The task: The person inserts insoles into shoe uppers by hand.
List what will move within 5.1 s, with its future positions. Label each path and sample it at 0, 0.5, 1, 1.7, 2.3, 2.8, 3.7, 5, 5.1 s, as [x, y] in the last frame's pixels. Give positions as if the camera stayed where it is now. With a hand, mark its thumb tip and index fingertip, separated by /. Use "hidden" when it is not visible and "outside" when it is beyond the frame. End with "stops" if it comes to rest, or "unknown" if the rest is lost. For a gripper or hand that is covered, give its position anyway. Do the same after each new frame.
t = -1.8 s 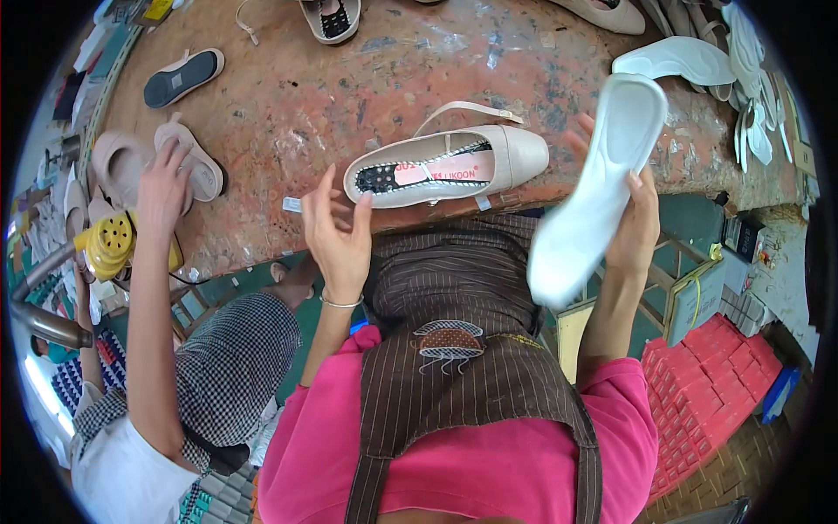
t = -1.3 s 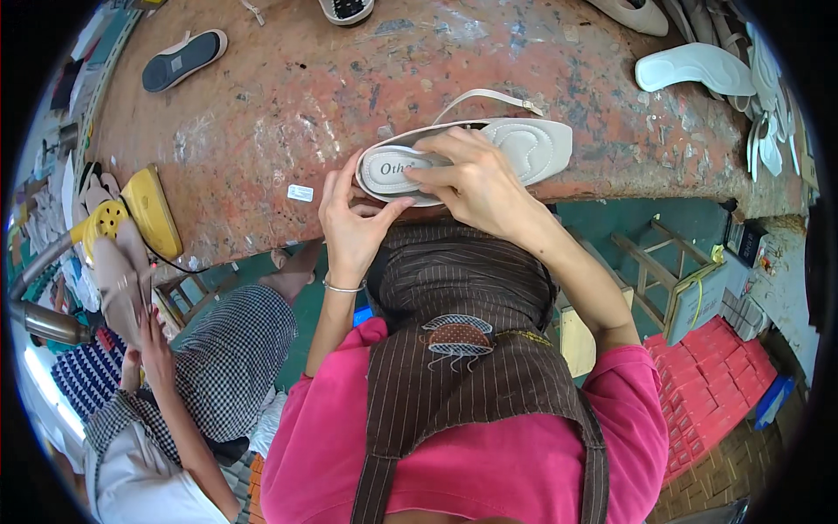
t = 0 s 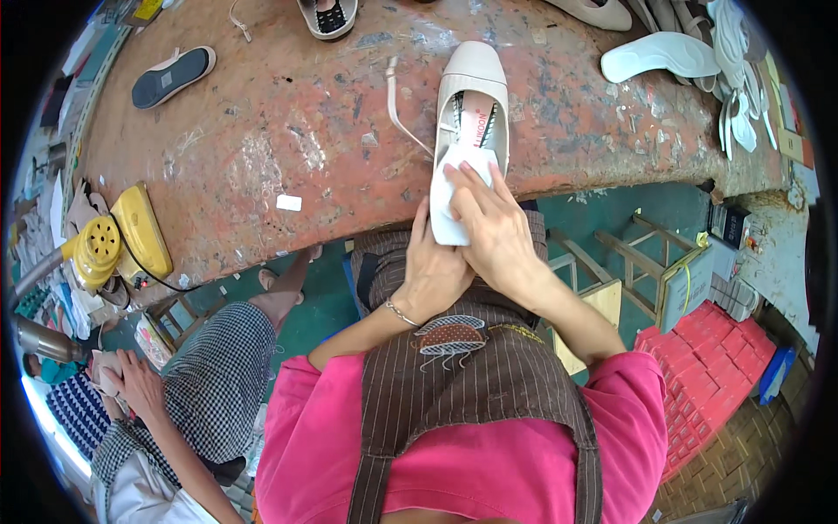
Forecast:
beige strap shoe: [471, 124] [468, 124] [476, 116] [456, 113] [176, 148] stops
beige insole with white underside: [458, 194] [464, 163] [460, 153] [437, 150] [181, 150] stops
beige strap shoe: hidden hidden hidden outside outside [431, 21] [445, 161] [447, 132] [452, 131]
beige insole with white underside: [661, 56] [661, 56] [661, 56] [661, 56] [635, 75] [622, 193] [450, 158] [449, 128] [453, 126]
left hand: [475, 248]/[479, 213] [470, 245]/[473, 215] [468, 233]/[476, 198] [479, 214]/[470, 197] [275, 25]/[251, 26] [398, 116]/[381, 102] [399, 205]/[345, 161] [418, 196]/[408, 204] [431, 202]/[419, 211]
right hand: [463, 215]/[452, 190] [458, 189]/[454, 143] [468, 126]/[479, 92] [451, 124]/[445, 116] [630, 94]/[623, 70] [661, 154]/[627, 136] [416, 186]/[401, 168] [459, 85]/[469, 40] [456, 87]/[468, 38]

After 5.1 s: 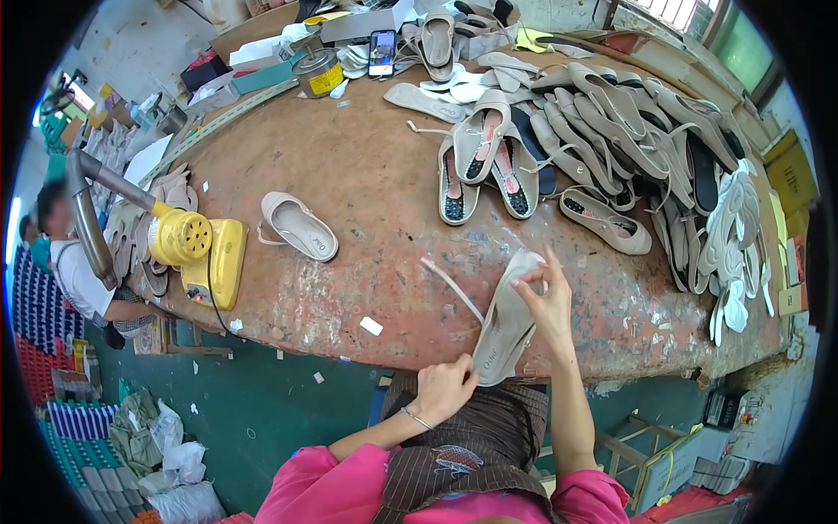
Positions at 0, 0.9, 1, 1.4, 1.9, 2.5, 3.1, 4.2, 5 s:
beige strap shoe: [505, 321] [511, 307] [511, 309] [515, 313] [513, 310] [514, 307] [494, 305] [288, 219] [288, 219]
beige insole with white underside: [508, 318] [501, 344] [499, 348] [507, 332] [502, 313] [503, 332] hidden [296, 226] [296, 226]
beige strap shoe: [483, 136] [483, 136] [483, 136] [483, 136] [483, 136] [483, 136] [483, 136] [491, 205] [475, 321]
beige insole with white underside: hidden hidden hidden hidden hidden hidden hidden [615, 301] [511, 323]
left hand: [471, 368]/[460, 371] [492, 392]/[496, 367] [494, 398]/[497, 369] [488, 397]/[494, 371] [486, 398]/[495, 373] [492, 391]/[495, 374] [496, 379]/[499, 354] [469, 248]/[468, 236] [430, 338]/[404, 306]
right hand: [517, 291]/[535, 258] [495, 365]/[496, 327] [490, 375]/[490, 335] [503, 334]/[509, 297] [498, 331]/[515, 297] [495, 315]/[507, 292] [482, 325]/[481, 313] [615, 325]/[629, 311] [498, 339]/[491, 316]

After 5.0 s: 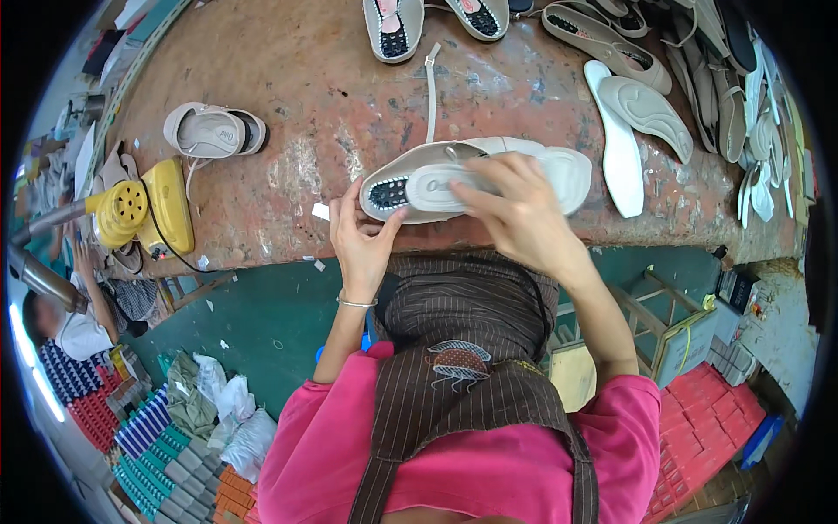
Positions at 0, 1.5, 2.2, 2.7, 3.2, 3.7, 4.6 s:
beige strap shoe: [452, 179] [479, 161] [478, 155] [471, 149] [199, 130] stops
beige insole with white underside: [498, 183] [472, 211] [459, 190] [450, 186] [197, 134] [208, 134] [208, 134]
beige strap shoe: [606, 46] [606, 46] [606, 46] [606, 46] [606, 46] [606, 46] [471, 190]
beige insole with white underside: [647, 115] [647, 115] [647, 115] [647, 115] [638, 126] [636, 172] [654, 210]
left hand: [402, 209]/[361, 176] [479, 279]/[480, 254] [476, 271]/[481, 242] [486, 249]/[480, 232] [284, 106]/[270, 103] [572, 122]/[558, 62] [425, 224]/[433, 212]
right hand: [485, 202]/[470, 174] [482, 230]/[476, 210] [480, 174]/[490, 140] [473, 161]/[470, 137] [665, 145]/[678, 133] [648, 181]/[656, 157] [669, 204]/[642, 174]

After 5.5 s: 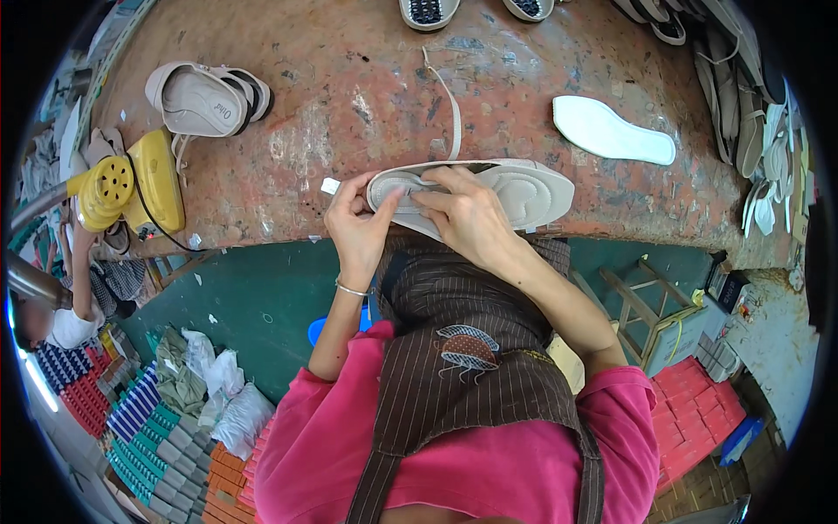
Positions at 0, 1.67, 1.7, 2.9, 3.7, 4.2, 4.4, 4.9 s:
beige strap shoe: [465, 196] [488, 126] [487, 125] [197, 118] stops
beige insole with white underside: [471, 196] [478, 162] [476, 161] [202, 128] stops
beige insole with white underside: [613, 132] [613, 132] [613, 132] [606, 128] [658, 236] [558, 210] [497, 186] [475, 185]
beige strap shoe: hidden hidden hidden hidden outside [471, 175] [472, 179] [466, 187]
left hand: [398, 193]/[377, 173] [494, 250]/[501, 221] [495, 246]/[502, 217] outside [540, 3]/outside [389, 185]/[365, 169] [397, 199]/[369, 175] [392, 188]/[380, 184]
right hand: [433, 214]/[418, 197] [487, 141]/[489, 107] [486, 137]/[488, 103] [598, 158]/[611, 138] [675, 234]/[664, 222] [537, 229]/[535, 193] [469, 210]/[455, 193] [446, 213]/[431, 200]

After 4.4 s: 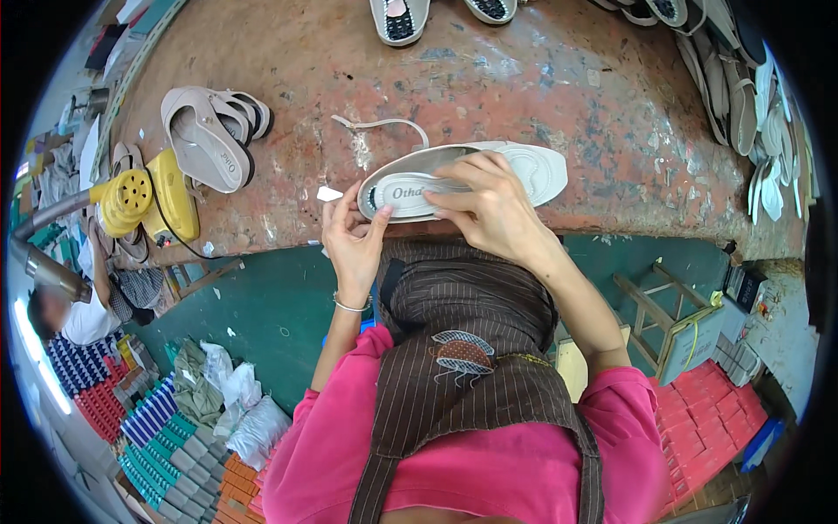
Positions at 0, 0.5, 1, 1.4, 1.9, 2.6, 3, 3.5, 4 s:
beige insole with white underside: [469, 183] [456, 187] [460, 181] [474, 165] [460, 157] [465, 179] [461, 179] hidden hidden
beige strap shoe: [456, 182] [448, 190] [453, 181] [472, 160] [476, 137] [478, 140] [474, 138] [472, 129] [161, 138]
left hand: [386, 206]/[361, 184] [383, 196]/[372, 193] [372, 179]/[373, 184] [461, 236]/[446, 246] [487, 255]/[485, 223] [483, 250]/[487, 222] [485, 247]/[484, 219] [482, 225]/[476, 190] [184, 144]/[173, 144]
right hand: [450, 210]/[435, 195] [432, 216]/[417, 204] [466, 215]/[443, 200] [487, 139]/[485, 104] [465, 165]/[463, 120] [468, 169]/[476, 122] [457, 145]/[463, 120] [438, 154]/[436, 141] [755, 92]/[767, 96]

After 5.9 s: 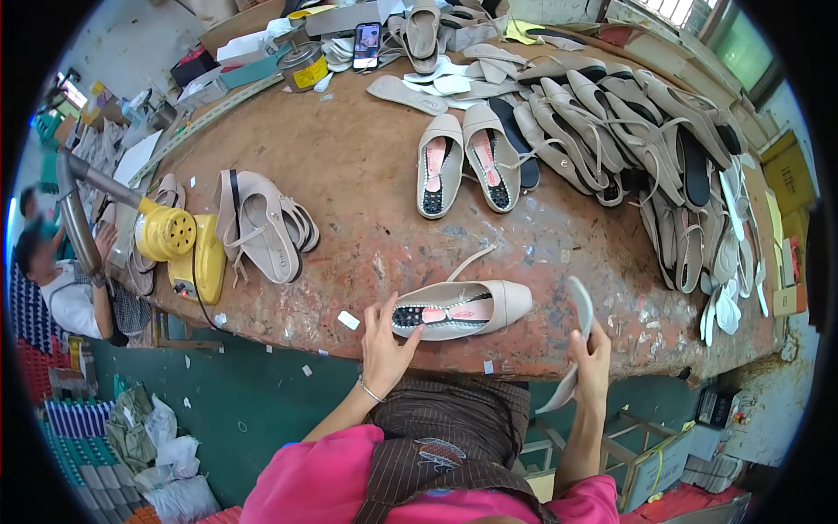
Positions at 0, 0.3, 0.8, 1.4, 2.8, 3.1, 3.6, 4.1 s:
beige strap shoe: [461, 309] [460, 310] [459, 308] [455, 311] [463, 281] [476, 292] [485, 295] [486, 292]
beige insole with white underside: [576, 343] [558, 326] [471, 304] [460, 309] [463, 299] [470, 308] [481, 304] [481, 312]
left hand: [419, 329]/[393, 294] [417, 330]/[386, 295] [416, 335]/[387, 296] [397, 307]/[392, 305] [485, 374]/[485, 347] [461, 387]/[473, 365] [475, 382]/[478, 355] [477, 376]/[483, 347]
right hand: [579, 326]/[577, 310] [566, 321]/[566, 294] [441, 326]/[431, 314] [429, 330]/[414, 317] [474, 304]/[464, 279] [475, 325]/[472, 289] [484, 313]/[494, 277] [484, 329]/[478, 296]

